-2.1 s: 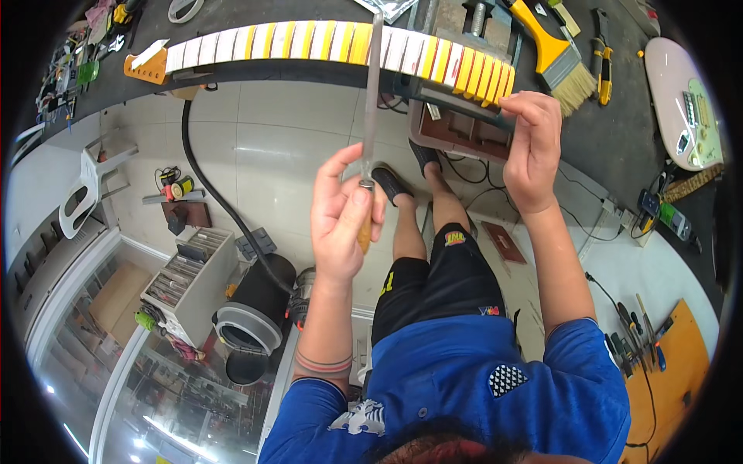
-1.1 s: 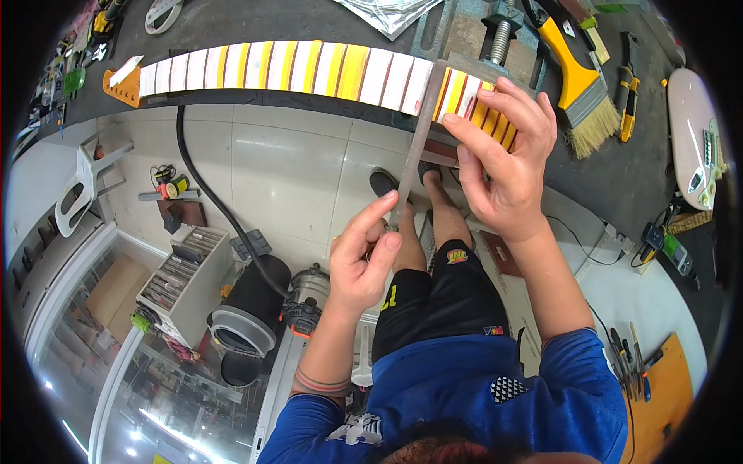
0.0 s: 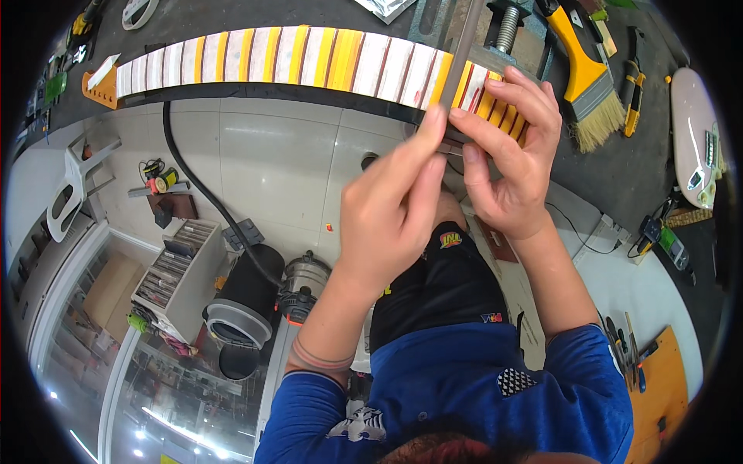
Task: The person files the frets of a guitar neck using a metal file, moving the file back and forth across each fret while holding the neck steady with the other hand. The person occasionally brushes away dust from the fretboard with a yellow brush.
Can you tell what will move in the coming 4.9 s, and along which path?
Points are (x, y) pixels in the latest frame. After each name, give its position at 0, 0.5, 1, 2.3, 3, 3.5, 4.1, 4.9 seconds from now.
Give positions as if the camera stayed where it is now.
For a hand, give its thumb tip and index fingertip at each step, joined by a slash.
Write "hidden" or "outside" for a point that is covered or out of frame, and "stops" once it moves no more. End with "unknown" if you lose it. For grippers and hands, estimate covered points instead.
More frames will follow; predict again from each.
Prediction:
metal file with wooden handle: (448, 93) (444, 103) (435, 132) (410, 199) (451, 74) (453, 70) (435, 135) (447, 81)
left hand: (434, 165)/(437, 117) (427, 174)/(432, 128) (421, 193)/(426, 150) (385, 258)/(390, 224) (436, 163)/(440, 107) (436, 151)/(440, 92) (424, 202)/(427, 153) (434, 167)/(440, 113)

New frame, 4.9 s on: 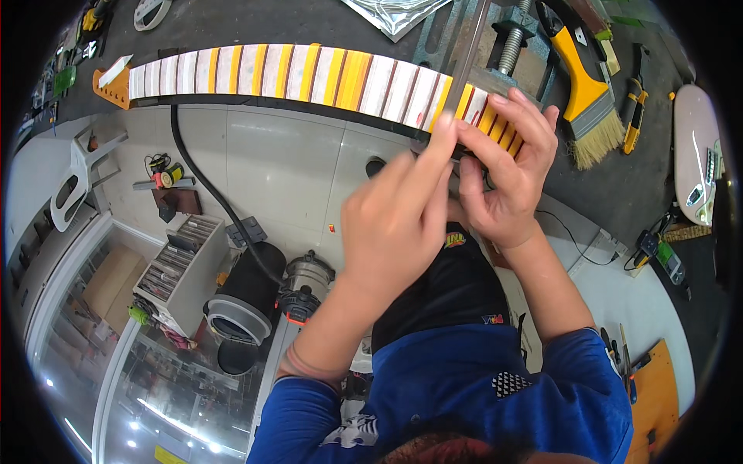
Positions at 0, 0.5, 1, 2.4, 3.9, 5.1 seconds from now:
metal file with wooden handle: (453, 100) (456, 96) (402, 220) (409, 207) (422, 175) (443, 80)
left hand: (436, 180)/(444, 132) (436, 176)/(447, 128) (384, 269)/(390, 248) (389, 261)/(403, 233) (399, 240)/(413, 203) (436, 148)/(438, 87)

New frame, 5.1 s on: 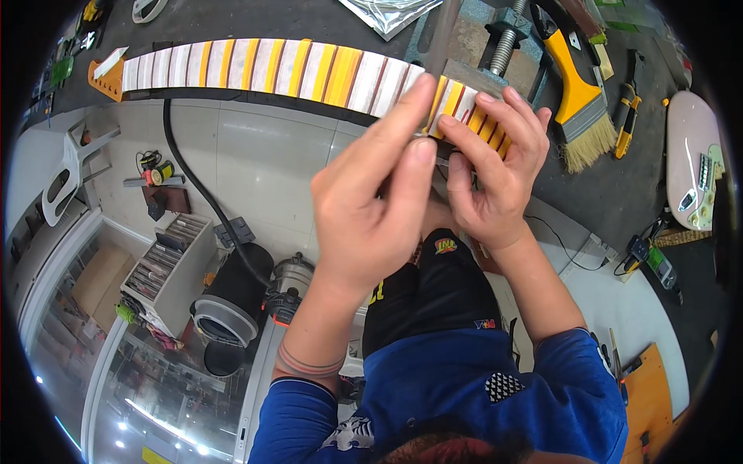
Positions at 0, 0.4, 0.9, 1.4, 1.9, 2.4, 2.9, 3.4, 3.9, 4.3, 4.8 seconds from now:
metal file with wooden handle: (432, 77) (409, 151) (417, 168) (417, 170) (423, 156) (389, 220) (398, 202) (398, 203) (401, 195) (390, 216) (393, 212)
left hand: (423, 146)/(426, 83) (387, 215)/(376, 159) (394, 241)/(397, 198) (397, 235)/(408, 191) (401, 221)/(412, 175) (371, 273)/(375, 248) (376, 256)/(388, 229) (376, 259)/(388, 230) (373, 250)/(387, 220) (368, 266)/(378, 244) (374, 267)/(384, 242)

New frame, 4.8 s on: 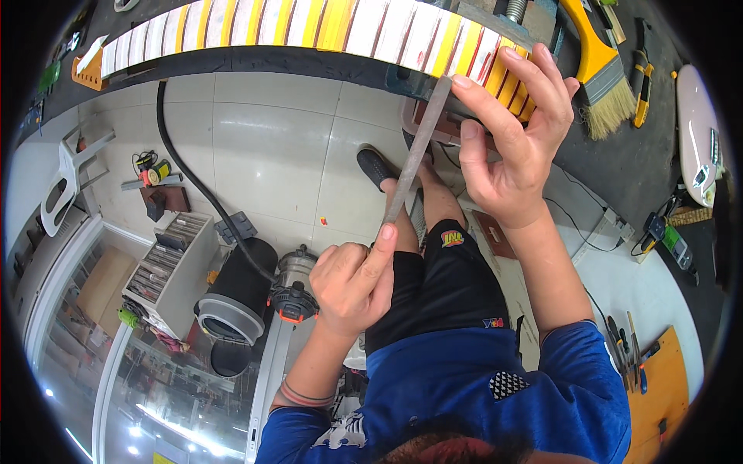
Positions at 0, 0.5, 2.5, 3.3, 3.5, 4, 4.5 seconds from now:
metal file with wooden handle: (403, 188) (410, 172) (437, 95) (399, 171) (410, 177) (452, 92) (441, 108)
left hand: (383, 252)/(395, 221) (379, 235)/(396, 201) (411, 195)/(426, 144) (382, 241)/(371, 197) (387, 243)/(382, 200) (424, 186)/(428, 130) (421, 186)/(430, 129)

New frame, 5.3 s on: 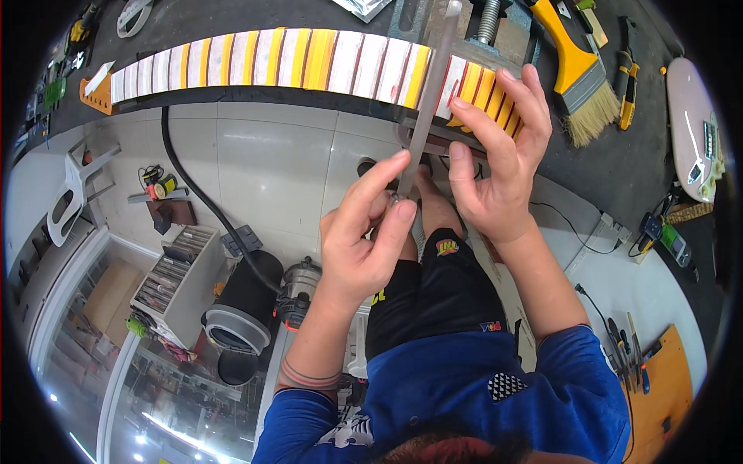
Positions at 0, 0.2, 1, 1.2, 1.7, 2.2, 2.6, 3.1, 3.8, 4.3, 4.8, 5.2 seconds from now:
metal file with wooden handle: (419, 137) (415, 183) (448, 78) (410, 193) (411, 194) (410, 202) (422, 169) (414, 191) (438, 103) (403, 211) (411, 199) (424, 171)
left hand: (397, 207)/(387, 155) (393, 246)/(388, 205) (431, 167)/(432, 116) (394, 246)/(398, 212) (389, 251)/(395, 218) (393, 251)/(398, 218) (406, 227)/(412, 187) (405, 242)/(407, 206) (425, 190)/(426, 140) (389, 268)/(385, 243) (394, 254)/(393, 217) (410, 226)/(413, 184)

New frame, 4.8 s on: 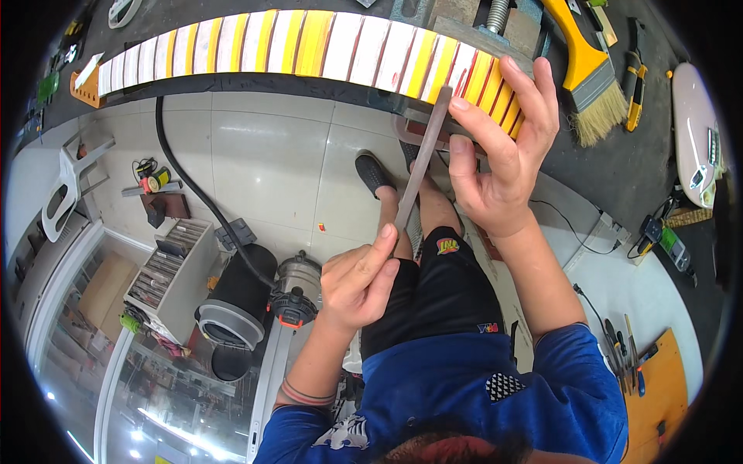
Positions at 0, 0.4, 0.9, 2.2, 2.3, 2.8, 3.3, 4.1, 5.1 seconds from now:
metal file with wooden handle: (410, 195) (425, 166) (417, 185) (430, 150) (458, 66) (452, 77) (418, 170) (432, 113) (445, 77)
left hand: (390, 253)/(391, 214) (409, 224)/(414, 180) (396, 242)/(402, 203) (404, 224)/(408, 175) (432, 167)/(440, 101) (431, 170)/(440, 107) (394, 241)/(409, 203) (410, 200)/(426, 147) (422, 183)/(435, 127)

